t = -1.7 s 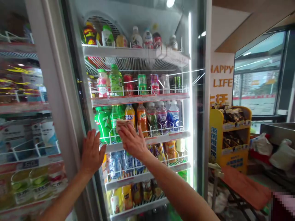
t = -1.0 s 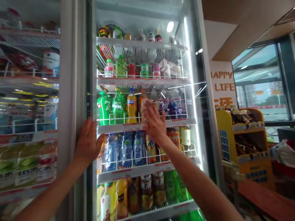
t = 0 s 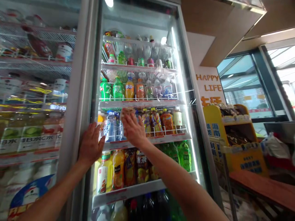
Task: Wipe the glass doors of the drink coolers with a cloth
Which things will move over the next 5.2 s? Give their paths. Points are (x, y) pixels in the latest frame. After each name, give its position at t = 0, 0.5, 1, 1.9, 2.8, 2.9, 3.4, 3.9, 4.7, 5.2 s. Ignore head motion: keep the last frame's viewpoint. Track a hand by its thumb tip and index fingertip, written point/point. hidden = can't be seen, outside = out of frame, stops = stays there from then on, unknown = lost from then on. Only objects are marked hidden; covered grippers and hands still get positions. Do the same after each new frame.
small beige cloth: (127, 114) (129, 125) (169, 125) (160, 132) (140, 152) (166, 148) (165, 152) (160, 156) (155, 154) (182, 164)
left hand: (104, 136)/(100, 124) (104, 143)/(99, 130) (104, 155)/(98, 143) (101, 160)/(95, 149) (104, 166)/(97, 154) (104, 166)/(97, 154) (106, 169)/(101, 158) (106, 172)/(102, 159) (101, 187)/(99, 173) (102, 198)/(100, 184)
right hand: (129, 128)/(127, 118) (129, 139)/(127, 128) (164, 136)/(166, 126) (153, 147)/(153, 135) (142, 167)/(140, 155) (163, 160)/(163, 148) (163, 167)/(161, 156) (156, 174)/(155, 162) (148, 171)/(150, 158) (168, 179)/(172, 167)

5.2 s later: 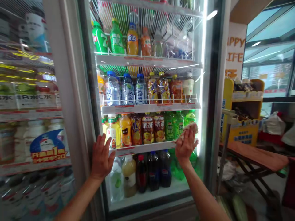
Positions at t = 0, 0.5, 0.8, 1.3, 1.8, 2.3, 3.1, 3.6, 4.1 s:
small beige cloth: (191, 129) (203, 131) (145, 145) (134, 149) (162, 123) (174, 101) (134, 74) (144, 61) (147, 68)
left hand: (113, 151)/(110, 140) (114, 151)/(110, 139) (114, 150)/(110, 140) (115, 152)/(111, 142) (115, 150)/(111, 140) (117, 144)/(113, 134) (149, 83)/(141, 71) (151, 75)/(149, 61) (152, 84)/(153, 73)
right hand: (174, 141)/(180, 131) (189, 140)/(195, 130) (146, 160)/(144, 149) (136, 164)/(133, 154) (163, 139)/(162, 128) (169, 115)/(173, 102) (189, 114)/(196, 102) (191, 114)/(201, 103) (192, 114)/(201, 102)

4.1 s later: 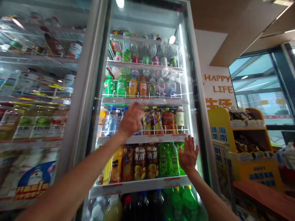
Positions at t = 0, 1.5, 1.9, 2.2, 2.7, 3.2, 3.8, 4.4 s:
small beige cloth: (138, 110) (135, 141) (137, 147) (99, 135) (103, 149) (136, 142) (182, 155) (194, 190)
left hand: (141, 122)/(143, 113) (123, 146)/(131, 136) (133, 162)/(140, 150) (107, 151)/(107, 138) (116, 168)/(117, 155) (135, 159)/(139, 147) (175, 168)/(185, 159) (188, 193)/(198, 186)
right hand: (181, 148)/(188, 138) (181, 146)/(187, 135) (178, 148)/(184, 138) (174, 154)/(179, 142) (172, 161)/(176, 149) (186, 162)/(189, 151) (201, 167)/(201, 154) (212, 171)/(213, 157)

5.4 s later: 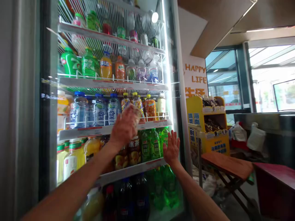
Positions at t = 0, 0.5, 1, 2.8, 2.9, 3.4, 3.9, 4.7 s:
small beige cloth: (135, 114) (133, 116) (127, 119) (113, 138) (118, 163) (107, 183) (116, 145) (104, 104)
left hand: (132, 126)/(134, 115) (126, 126)/(128, 115) (118, 127)/(122, 115) (108, 157)/(111, 143) (109, 172)/(120, 162) (95, 195)/(108, 184) (106, 160)/(117, 148) (107, 116)/(105, 104)
right hand: (165, 143)/(169, 133) (154, 131)/(159, 120) (155, 132)/(159, 120) (151, 138)/(154, 126) (150, 140)/(153, 128) (143, 142)/(145, 131) (144, 143)/(145, 131) (147, 138)/(146, 127)

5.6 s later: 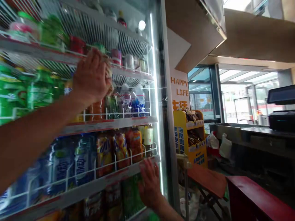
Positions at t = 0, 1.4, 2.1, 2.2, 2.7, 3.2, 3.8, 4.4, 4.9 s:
small beige cloth: (105, 68) (152, 23) outside (129, 25) (104, 10) (91, 8) (104, 8) outside outside
left hand: (117, 76)/(111, 61) (152, 36)/(155, 30) (120, 12)/(121, 0) (125, 31)/(132, 23) (106, 24)/(106, 13) (95, 25)/(95, 11) (104, 24)/(108, 13) (90, 7)/outside outside
right hand: (142, 176)/(141, 161) (147, 90)/(149, 76) (147, 43)/(150, 33) (141, 44)/(145, 34) (140, 48)/(141, 32) (140, 47)/(140, 35) (129, 36)/(128, 17) outside (88, 9)/outside

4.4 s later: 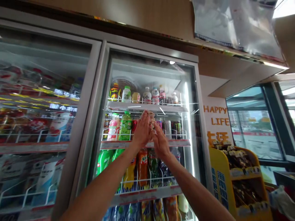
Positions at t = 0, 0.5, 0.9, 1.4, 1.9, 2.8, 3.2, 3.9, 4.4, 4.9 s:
small beige cloth: (151, 122) (148, 118) (149, 124) (170, 129) (173, 134) (181, 141) (184, 146) (159, 154) (150, 145) (134, 157)
left hand: (152, 129)/(149, 116) (120, 139)/(117, 126) (121, 139)/(116, 126) (119, 149)/(115, 136) (118, 150)/(115, 136) (115, 164)/(113, 152) (115, 164)/(114, 151) (118, 174)/(117, 159) (116, 174)/(116, 160) (110, 182)/(110, 167)
right hand: (155, 136)/(154, 123) (150, 126)/(148, 118) (147, 135)/(150, 123) (165, 138)/(170, 129) (167, 143)/(173, 134) (173, 147)/(178, 138) (179, 154)/(182, 145) (158, 165)/(159, 153) (149, 156)/(150, 145) (133, 168)/(132, 156)

